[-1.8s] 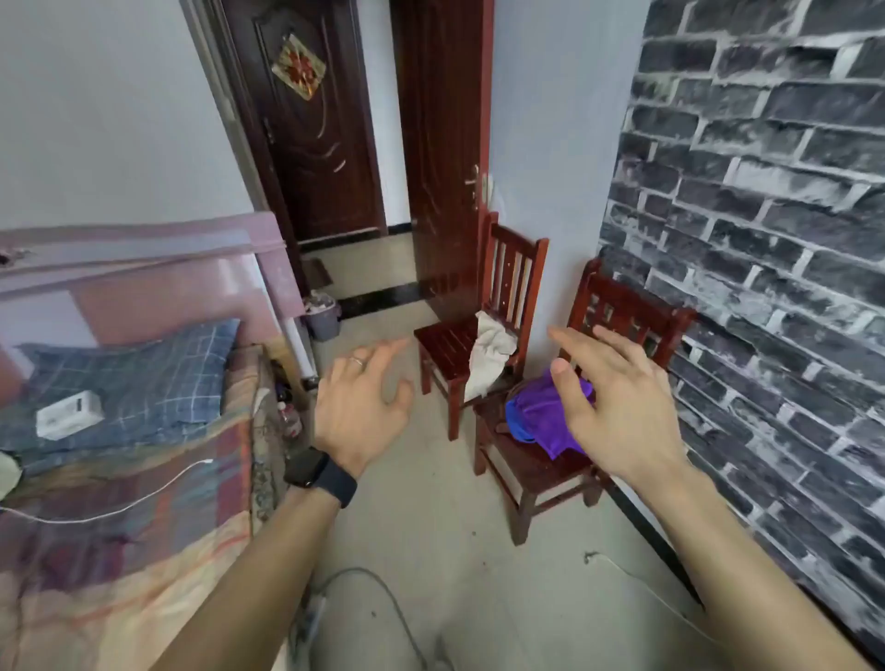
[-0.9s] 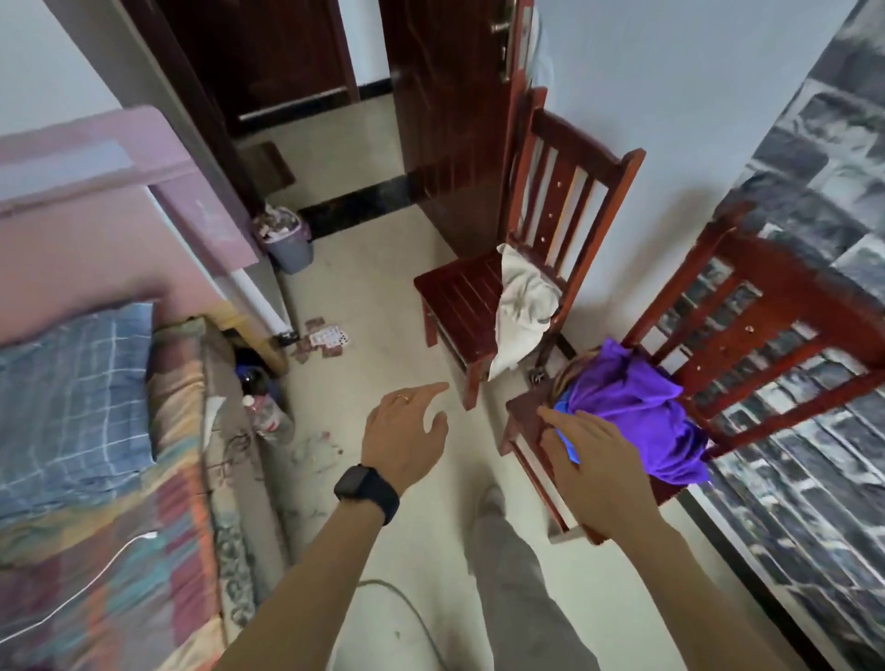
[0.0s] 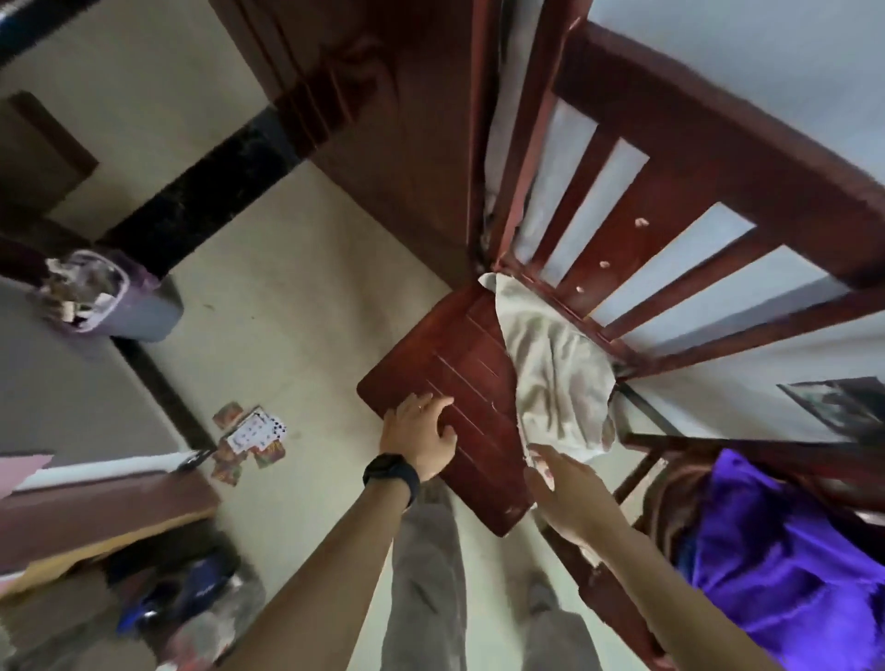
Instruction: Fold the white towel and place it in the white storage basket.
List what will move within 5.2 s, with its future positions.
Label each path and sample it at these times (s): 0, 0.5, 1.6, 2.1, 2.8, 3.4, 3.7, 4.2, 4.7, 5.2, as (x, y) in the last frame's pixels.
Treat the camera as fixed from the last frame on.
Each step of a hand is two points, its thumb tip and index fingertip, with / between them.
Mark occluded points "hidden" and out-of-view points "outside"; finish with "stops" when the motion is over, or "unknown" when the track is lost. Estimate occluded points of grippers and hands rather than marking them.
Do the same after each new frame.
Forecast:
white towel with orange leaf pattern: (557, 374) (556, 365) outside (587, 634) (537, 579) (547, 512) (496, 549) (359, 602) (471, 416) (502, 387)
left hand: (449, 427)/(450, 396) (424, 411)/(450, 368) (479, 629)/(499, 623) (239, 145)/(299, 227) (143, 1)/outside (175, 81)/outside (201, 261)/(233, 211) (229, 442)/(247, 430) (432, 291)/(438, 296) (452, 329)/(459, 305)
right hand: (529, 468)/(528, 444) (503, 384)/(529, 372) unknown

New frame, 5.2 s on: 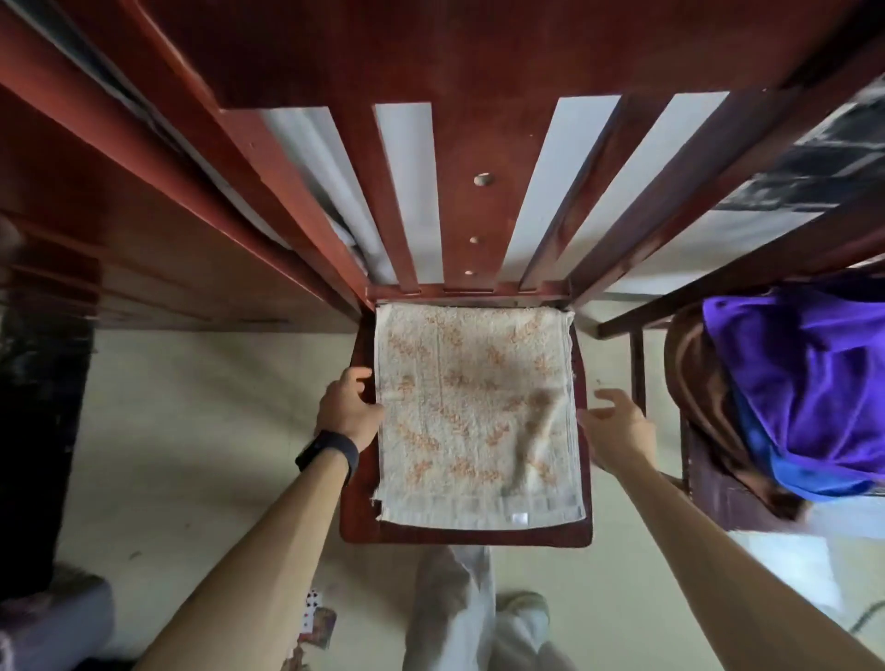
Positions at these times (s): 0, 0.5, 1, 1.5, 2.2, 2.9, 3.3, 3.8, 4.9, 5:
white towel with orange leaf pattern: (477, 415) (476, 412) (481, 420) (478, 422) outside outside (502, 627) (484, 382) (471, 499) (470, 489)
left hand: (383, 406)/(370, 374) (393, 487)/(383, 492) (389, 505)/(380, 497) (392, 523)/(388, 543) (303, 637)/(310, 603) outside (227, 540)/(280, 510) (277, 415)/(282, 415) (367, 473)/(362, 469) (371, 449)/(364, 446)
right hand: (590, 413)/(599, 393) (567, 492)/(580, 492) (599, 504)/(601, 500) (577, 513)/(589, 516) (803, 610)/(797, 591) outside (836, 589)/(808, 598) (743, 421)/(717, 411) (587, 479)/(582, 474) (580, 455)/(577, 451)

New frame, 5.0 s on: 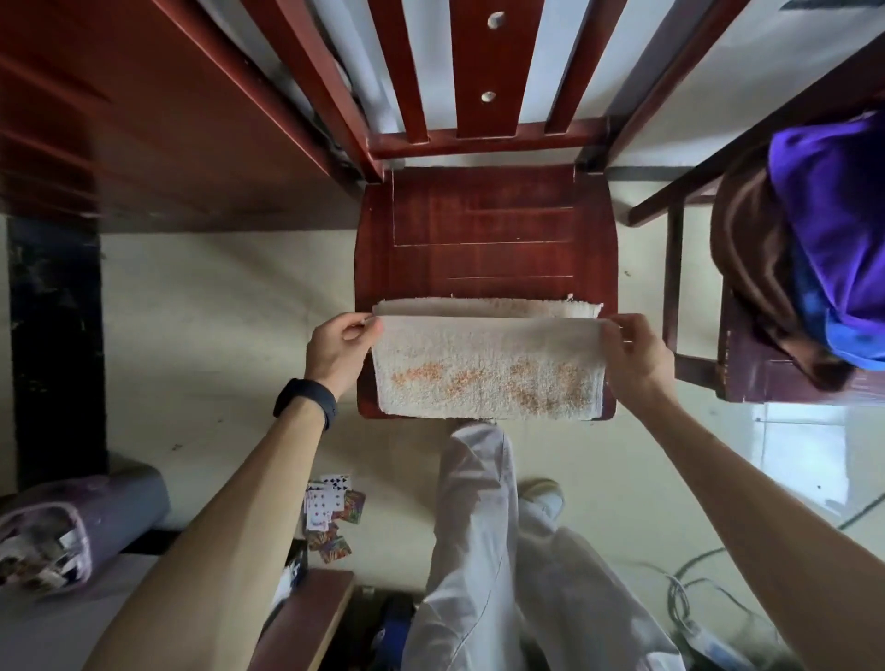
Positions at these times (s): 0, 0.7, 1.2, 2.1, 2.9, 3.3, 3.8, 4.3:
white towel with orange leaf pattern: (488, 361) (487, 354) (488, 353) (505, 319) (503, 331) (504, 392) (502, 340) (500, 325)
left hand: (382, 321)/(375, 321) (385, 293)/(378, 302) (424, 336)/(405, 306) (521, 272)/(561, 258) (464, 415)/(450, 425) (458, 473)/(449, 469) (453, 339)/(445, 356) (449, 272)/(445, 305)
right hand: (610, 322)/(605, 321) (600, 305)/(594, 311) (559, 336)/(578, 319) (533, 424)/(553, 391) (553, 417)/(562, 417) (568, 483)/(568, 480) (560, 332)/(562, 340) (553, 265)/(551, 287)

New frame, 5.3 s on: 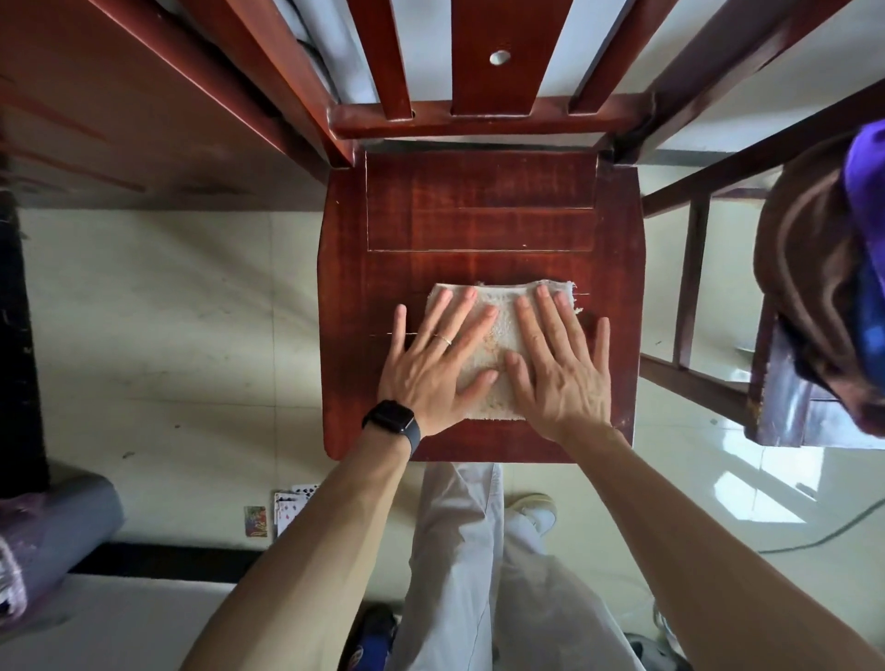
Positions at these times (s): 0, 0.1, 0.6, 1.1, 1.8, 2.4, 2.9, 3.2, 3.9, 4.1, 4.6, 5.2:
white towel with orange leaf pattern: (499, 349) (499, 349) (500, 356) (498, 352) (871, 556) hidden hidden hidden hidden outside outside outside
left hand: (487, 370)/(485, 310) (486, 371)/(481, 309) (444, 340)/(414, 321) (457, 352)/(439, 344) (768, 515)/(767, 433) unknown
right hand: (513, 352)/(528, 299) (513, 351)/(534, 297) (564, 345)/(593, 327) (546, 353)/(562, 342) outside unknown

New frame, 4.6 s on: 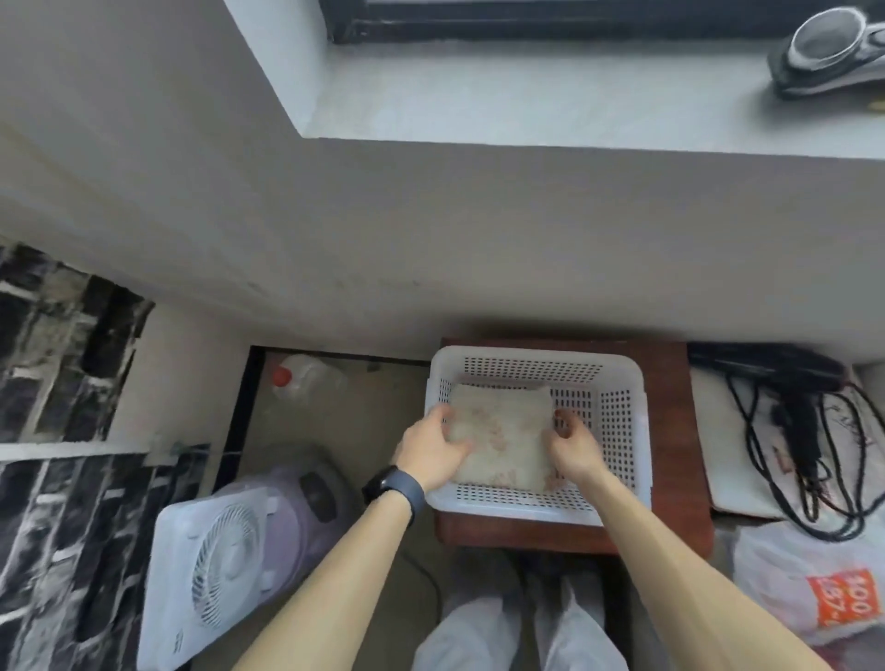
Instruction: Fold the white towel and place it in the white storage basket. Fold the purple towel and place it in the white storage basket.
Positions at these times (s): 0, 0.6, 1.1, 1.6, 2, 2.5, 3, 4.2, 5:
left hand: (470, 436)/(453, 406) (470, 425)/(482, 386) (475, 437)/(478, 403) outside outside unknown
right hand: (547, 426)/(555, 409) (526, 452)/(524, 398) (529, 458)/(523, 404) (420, 657)/(395, 643) outside unknown

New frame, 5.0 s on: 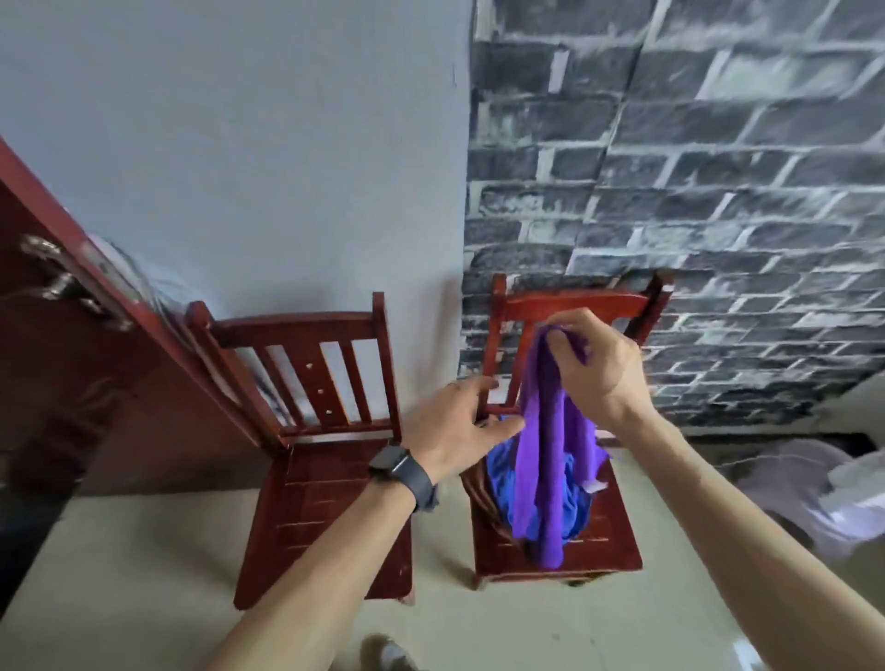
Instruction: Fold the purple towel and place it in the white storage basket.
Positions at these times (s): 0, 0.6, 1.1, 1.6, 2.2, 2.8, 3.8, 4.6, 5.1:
purple towel: (553, 436) (385, 435) (280, 414) (302, 441) (355, 433) (316, 383) (252, 342) (277, 602) (316, 530)
left hand: (524, 416)/(499, 382) (293, 366)/(291, 353) (193, 259)/(181, 243) (196, 377)/(204, 397) (236, 375)/(247, 385) (136, 298)/(132, 301) (0, 286)/outside (124, 603)/(115, 602) (236, 484)/(230, 486)
right hand: (555, 335)/(548, 328) (472, 381)/(477, 365) (248, 425)/(251, 381) (250, 327)/(241, 342) (395, 378)/(394, 351) (418, 311)/(415, 319) (364, 259)/(361, 238) (401, 577)/(395, 563) (394, 469)/(390, 471)

